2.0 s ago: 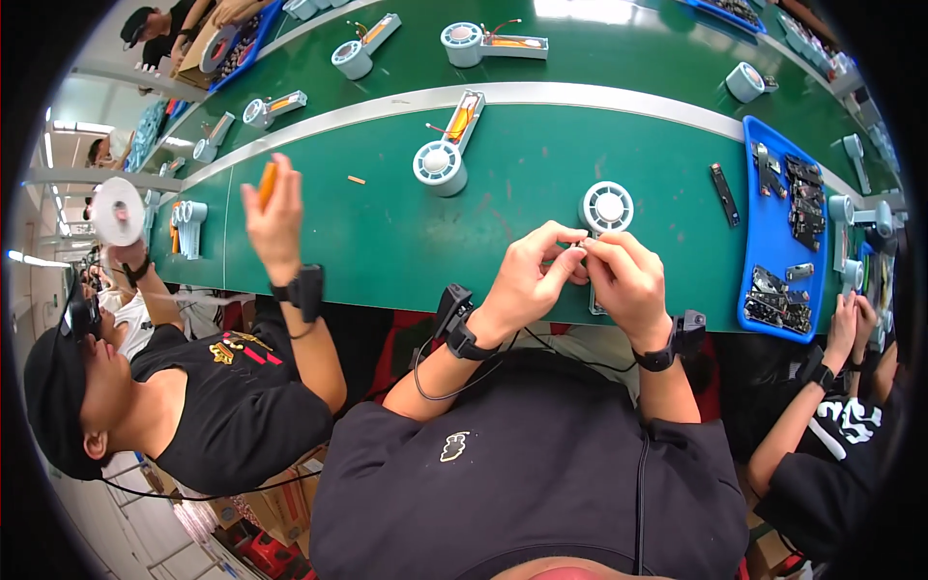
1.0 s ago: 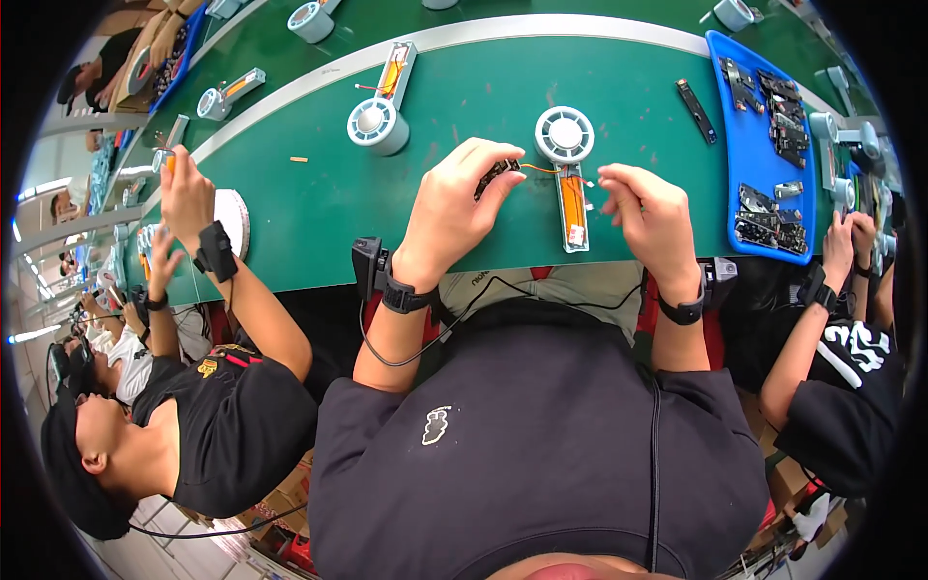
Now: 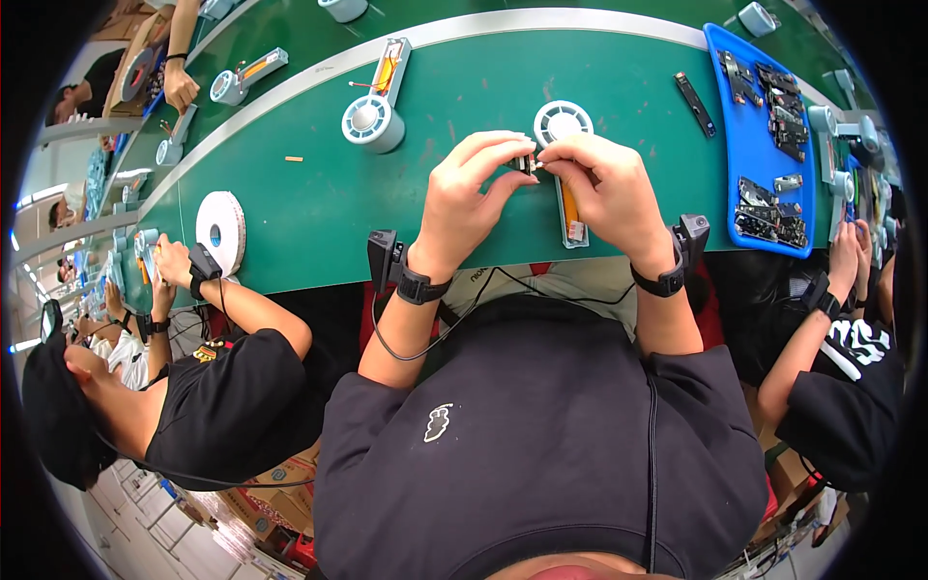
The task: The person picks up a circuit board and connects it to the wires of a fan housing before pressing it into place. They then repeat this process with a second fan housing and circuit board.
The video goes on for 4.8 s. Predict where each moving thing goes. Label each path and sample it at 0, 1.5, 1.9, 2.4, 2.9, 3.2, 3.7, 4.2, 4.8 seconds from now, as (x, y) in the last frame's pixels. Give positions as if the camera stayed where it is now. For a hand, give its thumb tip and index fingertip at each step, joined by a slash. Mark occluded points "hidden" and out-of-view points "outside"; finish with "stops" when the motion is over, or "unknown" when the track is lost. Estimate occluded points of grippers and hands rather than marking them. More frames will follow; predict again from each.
black circuit board: (522, 162) (546, 159) (544, 166) (542, 169) (546, 170) (545, 173) (528, 168) (508, 163) (519, 154)
light blue fan housing: hidden outside (694, 41) (695, 41) (699, 56) stops
left hand: (528, 177)/(529, 146) (552, 161)/(547, 134) (550, 174)/(547, 147) (546, 178)/(544, 151) (548, 177)/(546, 150) (548, 180)/(545, 153) (533, 177)/(531, 146) (516, 175)/(514, 140) (528, 197)/(540, 167)
right hand: (553, 163)/(546, 152) outside (652, 12)/outside (682, 101)/(682, 76) (788, 79)/(787, 70) (744, 50)/(753, 50) (584, 201)/(580, 179) (560, 192)/(548, 183) (569, 182)/(560, 167)

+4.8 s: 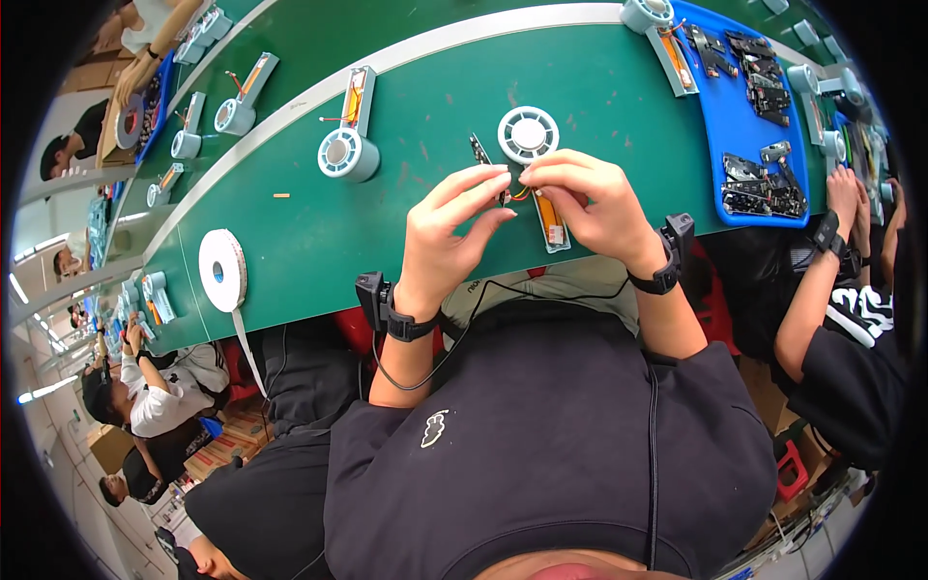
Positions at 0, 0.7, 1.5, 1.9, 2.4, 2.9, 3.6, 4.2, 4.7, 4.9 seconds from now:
light blue fan housing: (536, 171) (536, 171) (536, 171) (536, 171) (536, 171) (550, 178) (554, 165) (561, 171) (567, 180) (563, 181)
black circuit board: (489, 165) (491, 170) (496, 154) (500, 145) (542, 229) (594, 173) (583, 161) (583, 162) (591, 170) (589, 175)
left hand: (503, 207)/(510, 176) (514, 205)/(523, 172) (516, 201)/(527, 183) (522, 193)/(532, 174) (548, 190)/(545, 160) (544, 163)/(564, 124) (550, 154)/(549, 149) (547, 161)/(543, 159) (542, 157)/(542, 154) (530, 171)/(535, 164)
right hand: (543, 186)/(532, 173) (533, 184)/(528, 171) (540, 194)/(536, 192) (535, 192)/(540, 191) (556, 210)/(572, 201) (574, 190)/(577, 182) (579, 168)/(576, 144) (580, 172)/(573, 149) stops

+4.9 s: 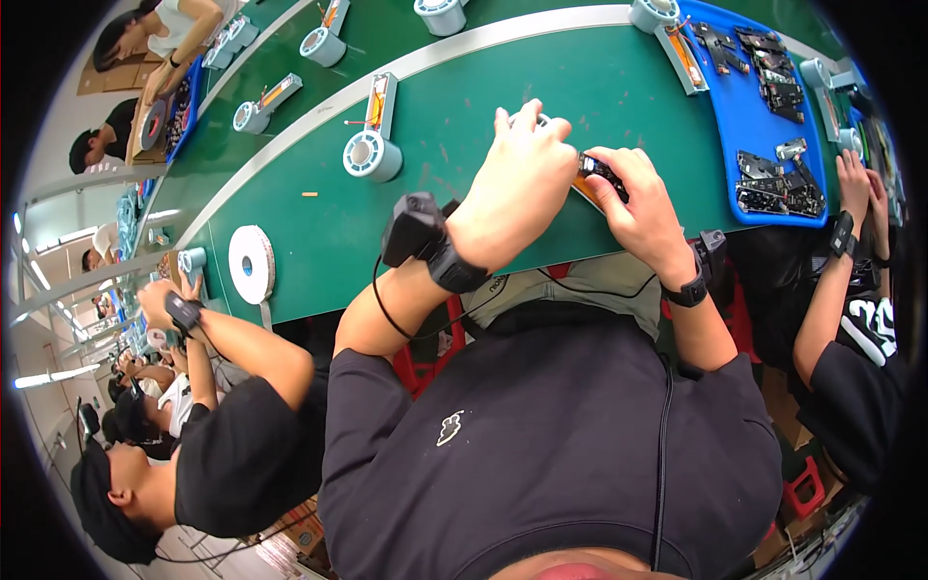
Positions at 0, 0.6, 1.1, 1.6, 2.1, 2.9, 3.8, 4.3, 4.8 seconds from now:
light blue fan housing: (579, 180) (567, 168) (557, 152) (587, 163) outside hidden hidden outside outside
black circuit board: (603, 174) (601, 173) (587, 164) (605, 173) outside hidden hidden outside outside
light blue fan housing: (441, 13) (441, 13) (441, 13) (441, 13) (441, 13) outside hidden (610, 22) (677, 36)
left hand: (545, 171)/(550, 163) (552, 177)/(553, 165) (553, 178)/(550, 168) (559, 163)/(560, 159) outside outside (641, 12)/outside (610, 67)/(628, 29) (684, 86)/(687, 46)
right hand: (595, 178)/(590, 154) (594, 181)/(592, 155) (578, 167)/(582, 147) (608, 176)/(593, 162) (609, 160)/(604, 144) (611, 172)/(610, 162) (607, 172)/(603, 165) stops

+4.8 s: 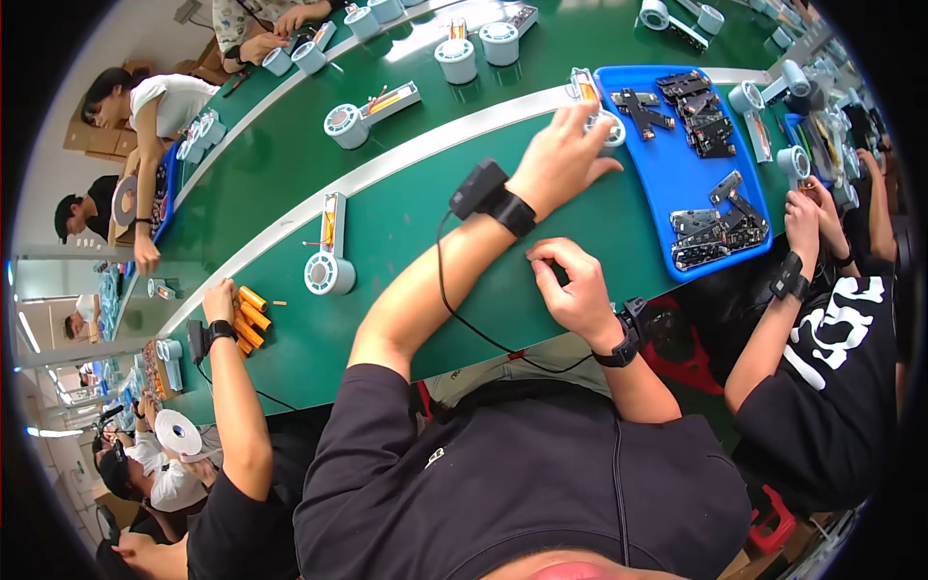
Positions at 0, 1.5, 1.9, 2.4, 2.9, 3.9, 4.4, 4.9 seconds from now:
light blue fan housing: (457, 54) (526, 31) (531, 60) (573, 123) (572, 132) stops
light blue fan housing: (364, 117) (497, 19) (499, 51) (547, 112) (489, 161) (490, 262) stops
black circuit board: hidden hidden hidden hidden hidden hidden (727, 175) (565, 283)
left hand: (611, 161)/(609, 121) (539, 57)/(507, 20) (544, 91)/(515, 59) (570, 160)/(556, 108) (492, 191)/(487, 119) (451, 307)/(471, 279) (438, 318)/(439, 292) (480, 315)/(476, 284)
right hand: (539, 264)/(536, 258) (530, 273)/(528, 265) (534, 267)/(531, 262) (522, 264)/(521, 260) (527, 265)/(524, 259) (714, 209)/(727, 202) (725, 186)/(735, 178) (583, 282)/(582, 268)

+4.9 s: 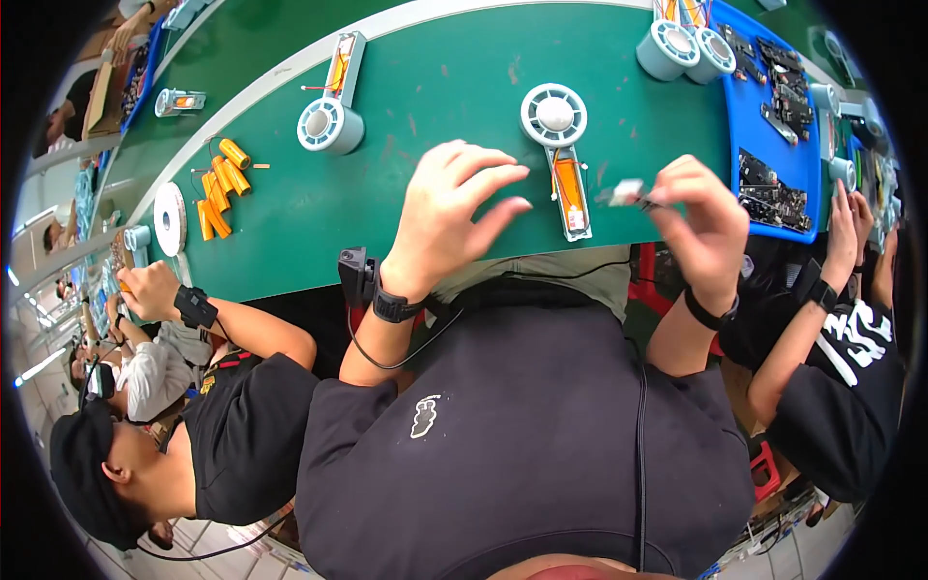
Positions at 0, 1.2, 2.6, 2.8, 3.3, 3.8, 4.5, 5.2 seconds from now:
black circuit board: (635, 196) (524, 187) (526, 150) (518, 160) (519, 159) (491, 189) (495, 160) (528, 171)
left hand: (517, 207)/(523, 169) (507, 195)/(521, 179) (520, 162)/(543, 132) (521, 166)/(546, 136) (526, 170)/(533, 140) (509, 176)/(518, 148) (516, 169)/(517, 127) (528, 184)/(542, 151)
right hand: (655, 201)/(661, 186) (579, 188)/(573, 173) (551, 152)/(547, 143) (549, 152)/(546, 146) (540, 165)/(549, 159) (518, 167)/(542, 156) (550, 191)/(589, 195) (553, 158)/(568, 127)

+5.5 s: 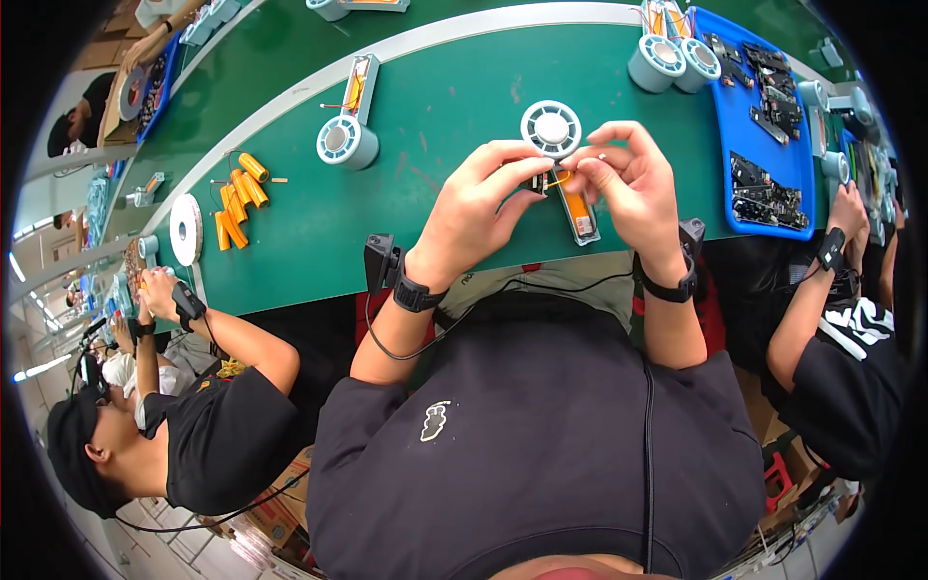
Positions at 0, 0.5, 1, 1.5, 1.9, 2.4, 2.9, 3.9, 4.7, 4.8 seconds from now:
black circuit board: (536, 181) (535, 178) (540, 181) (527, 170) (517, 162) (543, 176) (531, 168) (512, 134) stops
left hand: (532, 197)/(547, 165) (533, 193)/(547, 158) (539, 194)/(548, 161) (547, 194)/(562, 168) (518, 170)/(525, 135) (537, 184)/(556, 149) (533, 196)/(551, 163) (531, 182)/(542, 161) (541, 189)/(552, 160) (539, 185)/(548, 157)
right hand: (580, 157)/(583, 132) (558, 175)/(552, 165) (556, 180)/(548, 172) (557, 192)/(554, 178) (576, 184)/(583, 166) (569, 159)/(573, 153) (569, 183)/(560, 172) (550, 172)/(547, 126) (573, 185)/(567, 119) (588, 177)/(580, 128)

